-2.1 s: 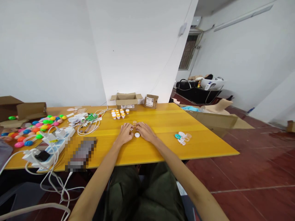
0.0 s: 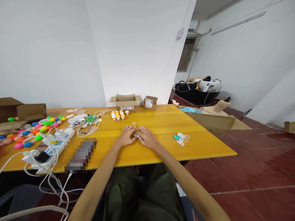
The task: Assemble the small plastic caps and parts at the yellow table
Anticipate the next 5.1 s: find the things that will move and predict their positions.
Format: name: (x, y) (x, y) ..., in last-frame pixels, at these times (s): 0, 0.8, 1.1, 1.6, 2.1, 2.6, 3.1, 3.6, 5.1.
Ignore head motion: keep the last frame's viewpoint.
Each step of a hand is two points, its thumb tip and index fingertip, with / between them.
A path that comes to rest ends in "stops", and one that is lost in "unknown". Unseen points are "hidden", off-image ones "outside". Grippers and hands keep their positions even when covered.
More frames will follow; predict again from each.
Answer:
left hand: (137, 137)/(137, 134) (137, 137)/(137, 135) (137, 137)/(137, 135) (137, 137)/(137, 135) (138, 137)/(137, 135) (138, 137)/(137, 135) (135, 134)/(137, 136) (135, 133)/(137, 136) (129, 129)/(131, 128)
right hand: (138, 136)/(134, 136) (136, 134)/(135, 138) (136, 134)/(135, 137) (136, 134)/(135, 137) (136, 134)/(136, 137) (141, 130)/(137, 132) (141, 133)/(137, 131) (135, 137)/(134, 132) (145, 129)/(144, 127)

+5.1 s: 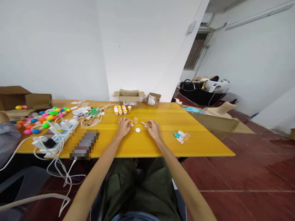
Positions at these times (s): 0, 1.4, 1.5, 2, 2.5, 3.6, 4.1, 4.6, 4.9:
orange plastic insert: (131, 122) hidden hidden (130, 122) (136, 125) stops
left hand: (131, 124)/(132, 123) (131, 126)/(134, 120) (132, 126)/(135, 121) (132, 123)/(132, 121) (138, 124)/(138, 126) stops
right hand: (146, 125)/(145, 123) (146, 125)/(145, 125) (144, 124)/(144, 124) (135, 133)/(136, 129) (136, 130)/(137, 126) (138, 125)/(136, 126) stops

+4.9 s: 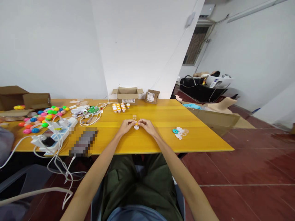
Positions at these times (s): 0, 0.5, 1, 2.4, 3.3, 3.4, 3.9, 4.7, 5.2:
round white plastic cap: (136, 128) (136, 128) (136, 128) (137, 128) (133, 126) (130, 125) (129, 125) hidden hidden
orange plastic insert: (136, 123) (136, 125) (137, 126) (137, 126) (133, 124) (130, 123) (129, 123) hidden hidden
left hand: (137, 122)/(137, 125) (137, 124)/(137, 126) (137, 127)/(136, 127) (132, 124)/(136, 121) (128, 121)/(130, 120) (126, 118)/(129, 118) (129, 117)/(132, 117) (136, 122)/(139, 122) (136, 123)/(141, 122)
right hand: (136, 123)/(136, 125) (136, 126)/(136, 126) (135, 129)/(135, 127) (134, 130)/(134, 124) (133, 127)/(133, 124) (130, 127)/(130, 124) (141, 121)/(141, 120) (141, 121)/(140, 123) (137, 121)/(135, 124)

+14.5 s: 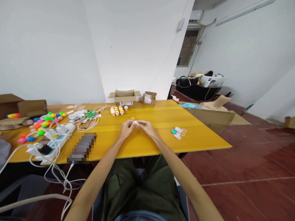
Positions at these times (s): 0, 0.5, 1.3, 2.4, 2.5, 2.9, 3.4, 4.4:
round white plastic cap: hidden hidden hidden hidden hidden hidden (128, 127) (134, 131)
orange plastic insert: hidden hidden hidden hidden hidden hidden (128, 126) (134, 129)
small white plastic part: (136, 123) (136, 123) (136, 123) (136, 123) (137, 123) (138, 123) (142, 120) (136, 125)
left hand: (136, 124)/(135, 125) (138, 125)/(136, 125) (138, 124)/(136, 126) (137, 124)/(136, 126) (137, 124)/(136, 126) (138, 125)/(137, 127) (127, 124)/(124, 123) (137, 132)/(135, 129)
right hand: (135, 125)/(134, 123) (136, 124)/(134, 122) (136, 124)/(133, 123) (135, 124)/(135, 124) (135, 124)/(135, 124) (136, 124)/(136, 125) (140, 120)/(140, 121) (134, 125)/(133, 126)

